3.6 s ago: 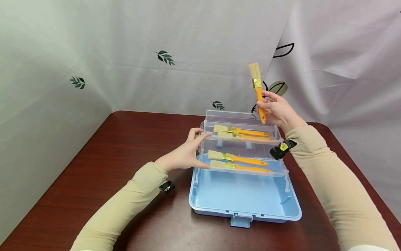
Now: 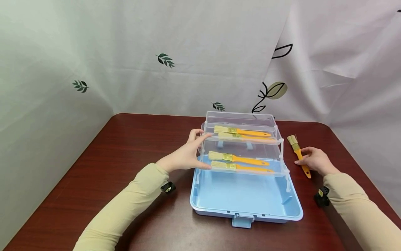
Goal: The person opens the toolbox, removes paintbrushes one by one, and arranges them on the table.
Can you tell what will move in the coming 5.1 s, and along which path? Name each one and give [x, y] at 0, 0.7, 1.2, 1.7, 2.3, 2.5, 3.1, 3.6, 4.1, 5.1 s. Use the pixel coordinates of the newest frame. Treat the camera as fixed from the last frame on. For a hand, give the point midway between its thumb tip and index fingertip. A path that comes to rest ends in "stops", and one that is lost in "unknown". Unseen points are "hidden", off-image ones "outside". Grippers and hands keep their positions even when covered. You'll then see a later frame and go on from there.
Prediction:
right hand: [300, 159] [301, 159] [303, 155] [297, 152] [289, 141] [285, 139] [281, 131] [270, 124] [249, 125] [250, 134]

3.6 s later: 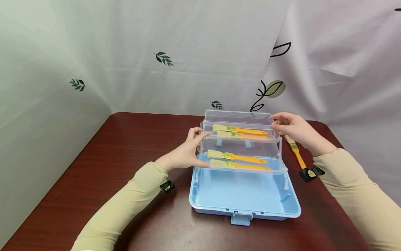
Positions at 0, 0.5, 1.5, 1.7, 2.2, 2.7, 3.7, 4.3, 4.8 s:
orange-handled paintbrush: [245, 136] [245, 136] [245, 136] [245, 136] [245, 136] [245, 136] [245, 135] [244, 133] [243, 128]
right hand: [269, 123] [248, 123] [249, 133] [250, 134] [251, 135] [250, 135] [250, 137] [249, 135] [246, 130]

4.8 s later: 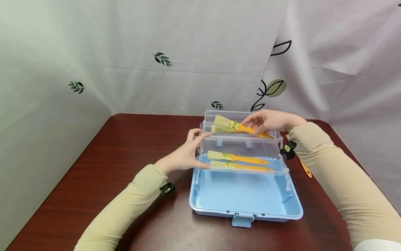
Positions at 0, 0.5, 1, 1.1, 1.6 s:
orange-handled paintbrush: [243, 128] [242, 117] [242, 117] [242, 117] [246, 119]
right hand: [247, 131] [244, 123] [242, 122] [242, 121] [245, 124]

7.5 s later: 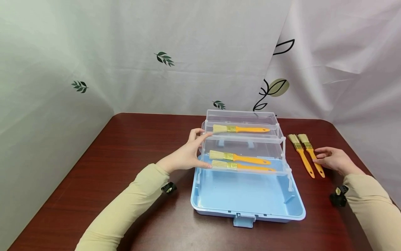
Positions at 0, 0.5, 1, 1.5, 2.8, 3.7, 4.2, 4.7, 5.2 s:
right hand: [316, 158] [316, 156] [310, 150] [301, 151] [284, 138] [263, 130] [255, 130] [251, 129] [251, 130]

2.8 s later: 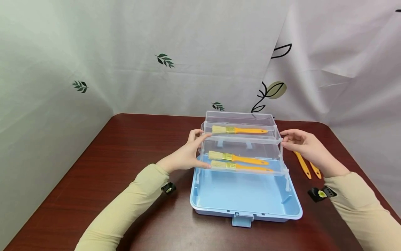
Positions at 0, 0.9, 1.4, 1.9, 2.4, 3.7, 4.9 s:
right hand: [282, 139] [261, 131] [254, 131] [249, 130] [249, 131] [249, 131] [247, 134]

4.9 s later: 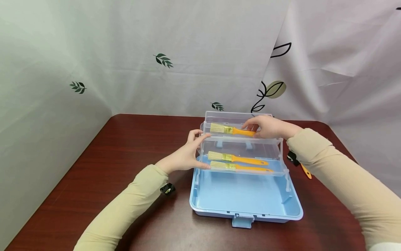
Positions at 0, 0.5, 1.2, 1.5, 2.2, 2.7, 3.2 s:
orange-handled paintbrush: [239, 131] [240, 131] [240, 127] [241, 121] [244, 111] [247, 116] [252, 124]
right hand: [247, 134] [247, 134] [247, 131] [246, 127] [249, 120] [251, 125] [256, 133]

